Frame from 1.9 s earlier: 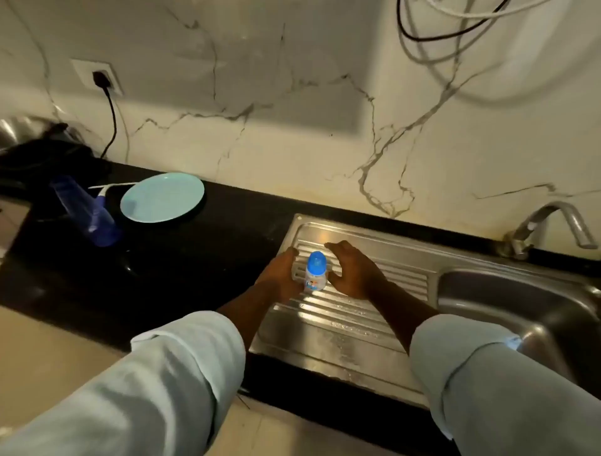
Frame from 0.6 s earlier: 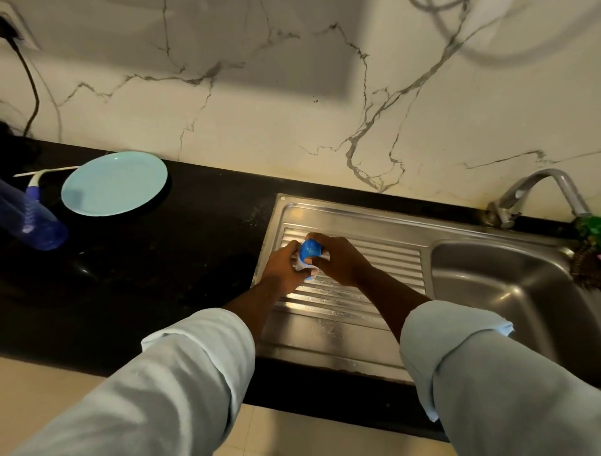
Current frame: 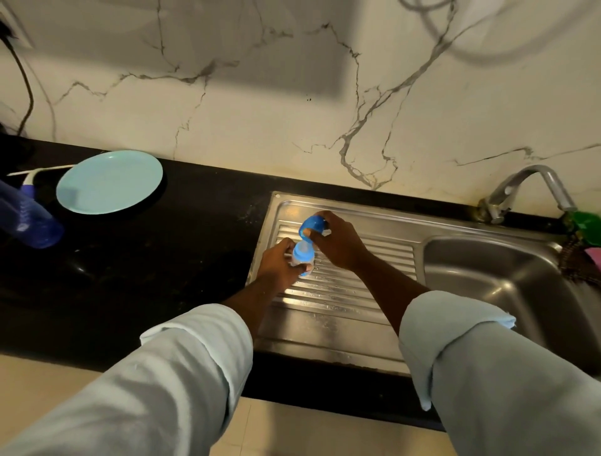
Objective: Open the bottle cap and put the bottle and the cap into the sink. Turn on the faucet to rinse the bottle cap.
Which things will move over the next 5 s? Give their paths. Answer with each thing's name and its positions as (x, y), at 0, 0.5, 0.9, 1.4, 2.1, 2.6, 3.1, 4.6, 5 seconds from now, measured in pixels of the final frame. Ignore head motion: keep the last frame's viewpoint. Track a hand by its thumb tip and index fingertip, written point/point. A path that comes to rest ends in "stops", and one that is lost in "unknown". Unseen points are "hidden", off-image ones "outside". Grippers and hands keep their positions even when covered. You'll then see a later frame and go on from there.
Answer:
small baby bottle with blue collar: (303, 258) (305, 259) (341, 262) (442, 280) (470, 274) (459, 299) (452, 306) stops
blue bottle cap: (313, 227) (339, 236) (372, 238) (474, 259) (510, 271) (501, 289) (488, 294) (521, 255) (518, 249)
left hand: (312, 266)/(300, 254) (314, 267)/(302, 253) (351, 272)/(337, 256) (453, 295)/(435, 274) (479, 289)/(470, 268) (465, 313)/(457, 293) (456, 321)/(448, 297) (509, 213)/(503, 206) (504, 210)/(504, 207)
right hand: (307, 230)/(314, 218) (333, 236)/(342, 228) (367, 239)/(372, 231) (466, 258)/(467, 254) (499, 272)/(506, 266) (492, 296)/(500, 288) (482, 303)/(487, 290) (509, 265)/(516, 248) (503, 261)/(512, 246)

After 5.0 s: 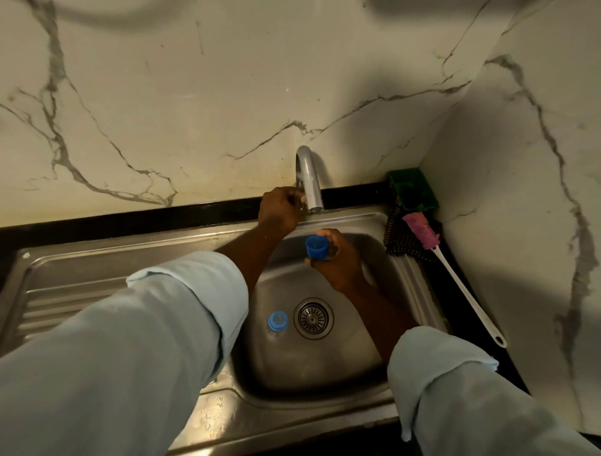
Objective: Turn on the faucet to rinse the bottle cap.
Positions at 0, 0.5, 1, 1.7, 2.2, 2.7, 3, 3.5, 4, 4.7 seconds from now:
blue bottle cap: (317, 247) (315, 249) (310, 248) (302, 231) (304, 235) (308, 257) (306, 251) (301, 241) (298, 243) (309, 243)
left hand: (298, 203)/(301, 197) (297, 198)/(301, 196) (297, 199)/(301, 199) (308, 227)/(313, 229) (310, 226)/(310, 236) (310, 245)/(316, 245) (310, 238)/(311, 241) (300, 228)/(303, 219) (289, 238)/(300, 240) (304, 239)/(310, 229)
right hand: (308, 263)/(317, 242) (304, 263)/(314, 240) (299, 263)/(308, 239) (314, 225)/(293, 236) (305, 252)/(300, 255) (312, 237)/(296, 255) (318, 228)/(310, 245) (314, 225)/(303, 239) (286, 251)/(296, 226) (314, 229)/(296, 238)

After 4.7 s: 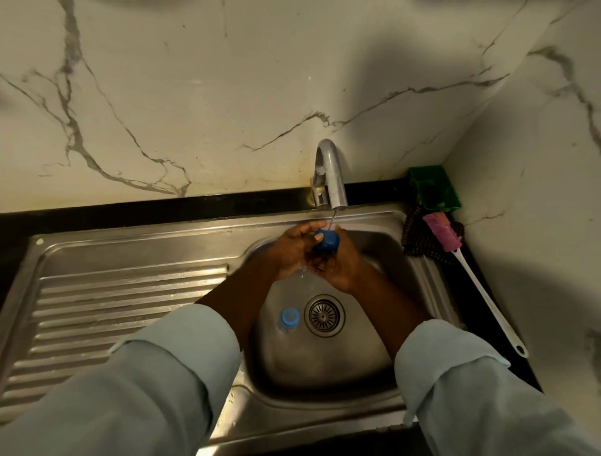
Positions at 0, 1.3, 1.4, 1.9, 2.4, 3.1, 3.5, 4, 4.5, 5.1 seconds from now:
blue bottle cap: (326, 241) (321, 246) (325, 244) (320, 245) (324, 249) (318, 235) (318, 236) (319, 247) (317, 218) (324, 233)
left hand: (321, 236)/(327, 226) (317, 236)/(325, 239) (329, 240)/(330, 243) (314, 234)/(311, 241) (320, 229)/(316, 240) (314, 221)/(328, 230) (317, 223)/(326, 234) (314, 227)/(317, 250) (308, 207)/(325, 226) (322, 224)/(331, 236)
right hand: (331, 226)/(312, 235) (327, 230)/(328, 242) (333, 226)/(324, 243) (323, 228)/(315, 244) (328, 231)/(321, 250) (321, 251)/(321, 235) (314, 247)/(310, 243) (319, 260)/(315, 259) (316, 222)/(309, 221) (318, 238)/(313, 243)

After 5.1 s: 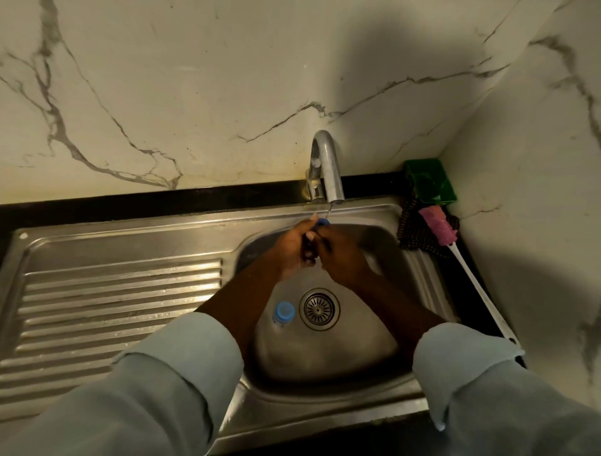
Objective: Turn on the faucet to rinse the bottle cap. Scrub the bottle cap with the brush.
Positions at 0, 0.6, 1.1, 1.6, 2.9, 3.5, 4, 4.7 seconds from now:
blue bottle cap: (320, 227) (312, 233) (327, 242) (356, 241) (320, 244) (316, 236) (316, 227) (321, 235)
pink sponge brush with white handle: (464, 267) (464, 267) (464, 267) (450, 250) (342, 250) (354, 292) (345, 292) (339, 249)
left hand: (318, 218)/(327, 230) (313, 216)/(323, 245) (330, 227)/(330, 248) (363, 232)/(362, 247) (317, 238)/(322, 237) (311, 234)/(318, 227) (313, 228)/(318, 223) (313, 230)/(324, 234)
right hand: (314, 232)/(309, 237) (315, 230)/(310, 239) (343, 229)/(340, 233) (436, 243)/(455, 223) (329, 249)/(325, 248) (322, 244)/(315, 244) (321, 241)/(313, 245) (329, 242)/(337, 246)

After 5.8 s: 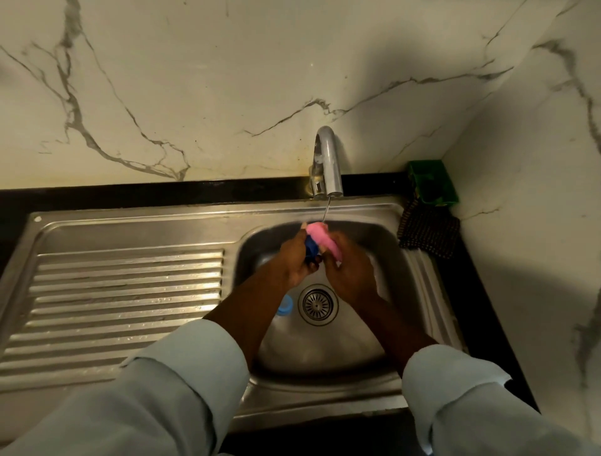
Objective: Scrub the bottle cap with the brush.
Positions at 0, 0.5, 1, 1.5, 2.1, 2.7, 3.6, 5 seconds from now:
blue bottle cap: (311, 247) (313, 241) (310, 241) (301, 248) (315, 232) (311, 236) (307, 238) (312, 240)
pink sponge brush with white handle: (329, 246) (333, 237) (357, 288) (356, 275) (351, 295) (353, 297) (381, 269) (363, 272)
left hand: (316, 230)/(322, 239) (313, 227)/(316, 238) (308, 231)/(312, 238) (302, 237)/(308, 242) (306, 232)/(321, 233) (304, 229)/(311, 232) (308, 222)/(313, 237) (310, 230)/(311, 237)
right hand: (323, 248)/(324, 238) (329, 236)/(326, 228) (327, 225)/(325, 251) (309, 245)/(309, 221) (332, 242)/(332, 235) (332, 228)/(321, 235) (315, 257)/(307, 241) (347, 241)/(340, 239)

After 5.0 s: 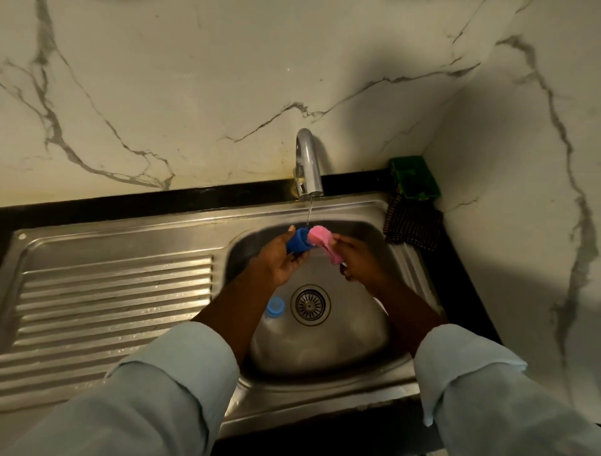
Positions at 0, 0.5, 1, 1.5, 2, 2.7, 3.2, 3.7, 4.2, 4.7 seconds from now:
blue bottle cap: (300, 241) (329, 250) (331, 248) (305, 233) (311, 231) (309, 221) (314, 230) (307, 231) (309, 237) (307, 237)
pink sponge brush with white handle: (349, 268) (439, 259) (445, 258) stops
left hand: (296, 230)/(299, 238) (330, 236)/(330, 244) (331, 233)/(330, 242) (297, 221)/(307, 228) (305, 219)/(307, 231) (300, 214)/(309, 228) (314, 240)/(316, 220) (298, 224)/(304, 233) (295, 233)/(302, 237) (286, 222)/(293, 227)
right hand: (333, 239)/(327, 238) (409, 223)/(409, 205) (412, 232)/(425, 215) (301, 248)/(307, 220) (318, 223)/(304, 237) (306, 234)/(312, 211) (328, 224)/(310, 233) (298, 240)/(304, 224) (300, 246)/(301, 231) (302, 248)/(300, 235)

